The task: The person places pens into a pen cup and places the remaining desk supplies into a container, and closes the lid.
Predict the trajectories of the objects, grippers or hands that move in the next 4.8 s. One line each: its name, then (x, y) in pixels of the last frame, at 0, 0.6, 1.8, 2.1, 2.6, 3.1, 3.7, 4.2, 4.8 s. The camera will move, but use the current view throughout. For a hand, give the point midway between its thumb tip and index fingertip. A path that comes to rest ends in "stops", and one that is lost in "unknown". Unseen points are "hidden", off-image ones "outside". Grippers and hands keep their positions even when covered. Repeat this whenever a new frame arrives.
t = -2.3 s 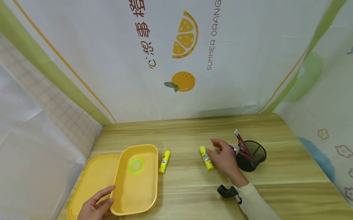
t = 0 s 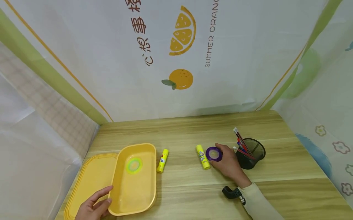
purple tape roll: (214, 154) (214, 153) (206, 147) (201, 146) (192, 146) (181, 149) (167, 152) (156, 155) (143, 163)
larger yellow glue stick: (202, 156) (201, 157) (191, 160) (187, 161) (181, 163) (174, 166) (171, 166) stops
right hand: (212, 153) (212, 151) (204, 146) (199, 145) (190, 146) (178, 149) (165, 152) (152, 154) (140, 163)

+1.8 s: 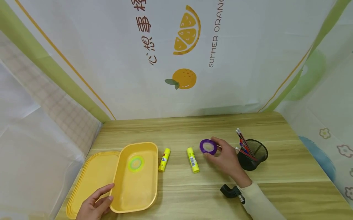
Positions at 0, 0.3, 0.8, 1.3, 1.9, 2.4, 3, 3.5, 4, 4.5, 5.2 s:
purple tape roll: (208, 147) (203, 146) (194, 145) (183, 148) (170, 151) (158, 154) (146, 162) (136, 166) (133, 169) (129, 178) (132, 181)
larger yellow glue stick: (193, 160) (189, 161) (183, 162) (176, 165) (173, 166) stops
right hand: (206, 146) (201, 145) (192, 146) (180, 149) (167, 151) (154, 153) (142, 162) (131, 167) (128, 170) (125, 178) (125, 178)

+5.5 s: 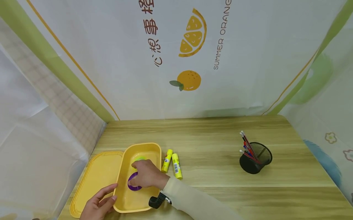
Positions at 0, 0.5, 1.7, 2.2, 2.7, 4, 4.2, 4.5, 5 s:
right hand: (127, 175) (128, 167) (163, 152) (172, 157) (173, 162) (173, 164) (173, 163) (175, 160) (177, 158)

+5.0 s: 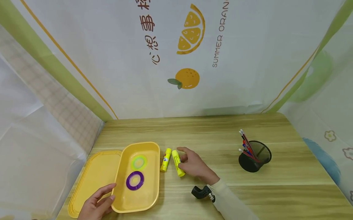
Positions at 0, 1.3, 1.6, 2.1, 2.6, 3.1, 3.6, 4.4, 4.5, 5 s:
larger yellow glue stick: (178, 163) (170, 157) (164, 159) (151, 167) (139, 178) (138, 187) (138, 191) (132, 196) stops
right hand: (175, 157) (166, 151) (159, 153) (146, 162) (134, 174) (132, 183) (132, 189) (131, 188) (131, 187) (135, 180)

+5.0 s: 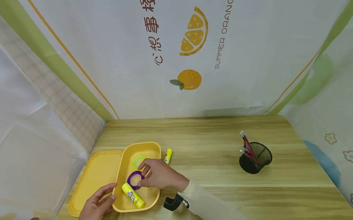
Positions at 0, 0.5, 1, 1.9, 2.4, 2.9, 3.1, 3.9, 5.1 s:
smaller yellow glue stick: (167, 159) (167, 159) (167, 159) (165, 159) (166, 159) (165, 161) (166, 160) (169, 156) (149, 160)
right hand: (136, 179) (144, 169) (155, 157) (162, 157) (163, 156) (162, 157) (164, 157) (167, 152) (150, 156)

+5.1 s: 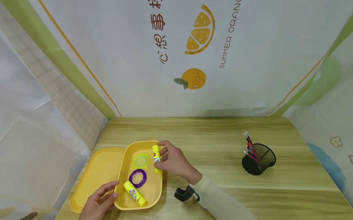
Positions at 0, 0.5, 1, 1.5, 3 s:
smaller yellow glue stick: (157, 159) (150, 164) (145, 169) (140, 176) (137, 186)
right hand: (152, 155) (145, 161) (139, 167) (134, 175) (134, 179)

